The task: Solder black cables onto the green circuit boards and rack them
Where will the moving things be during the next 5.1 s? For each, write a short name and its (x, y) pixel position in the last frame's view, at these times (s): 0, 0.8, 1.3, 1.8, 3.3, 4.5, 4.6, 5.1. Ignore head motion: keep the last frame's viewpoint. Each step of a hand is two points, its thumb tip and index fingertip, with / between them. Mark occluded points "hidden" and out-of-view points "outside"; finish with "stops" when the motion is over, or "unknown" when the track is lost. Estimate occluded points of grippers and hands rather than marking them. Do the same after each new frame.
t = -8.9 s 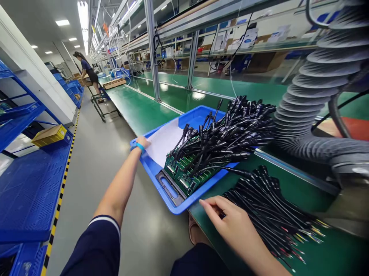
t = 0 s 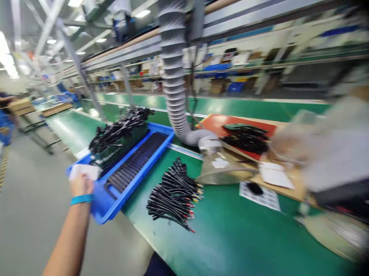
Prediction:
green circuit board panel: hidden hidden hidden hidden (229, 257) (229, 275) stops

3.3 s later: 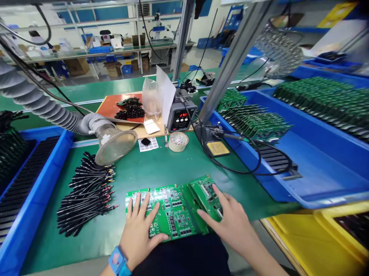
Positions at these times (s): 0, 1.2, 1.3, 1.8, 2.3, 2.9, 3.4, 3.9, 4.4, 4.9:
green circuit board panel: (143, 211) (145, 223) stops
green circuit board panel: (195, 209) (207, 204) stops
green circuit board panel: (210, 198) (239, 190) stops
left hand: (163, 233)/(160, 203) (157, 195)/(156, 180) (156, 195)/(156, 180) (155, 195)/(155, 180) (154, 194)/(155, 179) (154, 194)/(155, 179) (154, 188)/(153, 176) (179, 147)/(175, 143) (168, 143)/(166, 138) (167, 141)/(163, 140)
right hand: (205, 207)/(217, 184) (193, 154)/(193, 152) (203, 153)/(202, 152) (181, 171)/(181, 162) (181, 140)/(183, 135) (184, 143)/(186, 138) (183, 141)/(184, 137) (184, 157)/(184, 152) (189, 160)/(189, 156) (189, 170)/(189, 165)

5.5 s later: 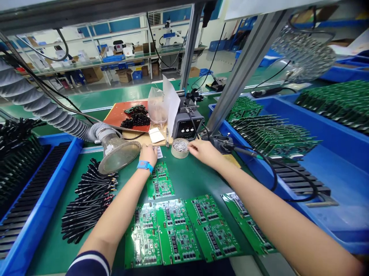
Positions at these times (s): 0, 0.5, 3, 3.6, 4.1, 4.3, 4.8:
soldering iron: (243, 151) (243, 151) (243, 151) (230, 181) (213, 218) (199, 240) (194, 245)
black cable with red lead: hidden hidden hidden (115, 233) (148, 220) (147, 222) (151, 221)
left hand: (157, 148)/(153, 146) (157, 150)/(153, 147) (96, 214)/(98, 207) (105, 231)/(119, 219) (144, 218)/(150, 212) (141, 219)/(148, 212) (144, 217)/(150, 210)
right hand: (185, 153)/(186, 149) (191, 161)/(192, 157) (239, 159)/(237, 156) unknown

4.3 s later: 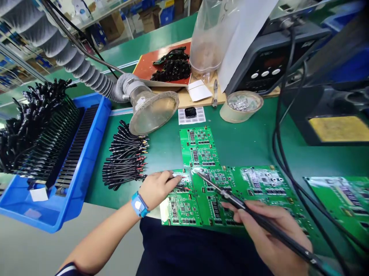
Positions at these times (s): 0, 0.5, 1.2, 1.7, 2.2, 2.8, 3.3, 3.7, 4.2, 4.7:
soldering iron: (257, 217) (246, 220) (241, 218) (239, 218) (237, 218) (232, 216) (231, 216) (231, 221) (233, 214) (232, 215)
black cable with red lead: (179, 184) (184, 184) (185, 183) (185, 184) (186, 184) (185, 187) (186, 188) stops
left hand: (172, 181)/(181, 175) (176, 179)/(183, 173) (177, 179)/(183, 173) (177, 179)/(184, 174) (178, 179)/(184, 173) (178, 181)/(185, 174) (177, 181)/(185, 173) (177, 182)/(185, 173) stops
right hand: (239, 215)/(246, 209) (233, 215)/(241, 212) (229, 215)/(236, 212) (232, 218)/(237, 213) (229, 217)/(232, 212) (227, 215)/(231, 212) (224, 211)/(228, 211) (227, 217)/(227, 220) (229, 216)/(229, 210) (228, 215)/(230, 210)

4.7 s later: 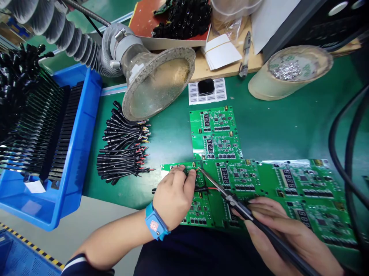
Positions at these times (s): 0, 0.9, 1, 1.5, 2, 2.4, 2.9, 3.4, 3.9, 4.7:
soldering iron: (255, 222) (255, 223) (257, 224) (258, 224) (265, 223) (262, 228) (258, 231) (262, 230) (246, 235) (246, 235)
black cable with red lead: (196, 189) (196, 186) (196, 186) (196, 185) (196, 185) (188, 184) stops
green circuit board panel: (192, 200) (192, 200) (192, 200) (192, 200) (191, 200) (182, 199) stops
left hand: (187, 180)/(194, 171) (186, 178)/(193, 168) (185, 177)/(192, 167) (186, 178)/(192, 167) (187, 178)/(192, 167) (180, 178)/(187, 168) stops
right hand: (248, 221)/(255, 219) (246, 220)/(250, 219) (250, 222)/(257, 219) (247, 221)/(249, 219) (260, 224)/(271, 227) (258, 227)/(269, 231) (241, 221)/(246, 221) (246, 223)/(254, 223) (234, 226)/(235, 228) (235, 225)/(233, 228)

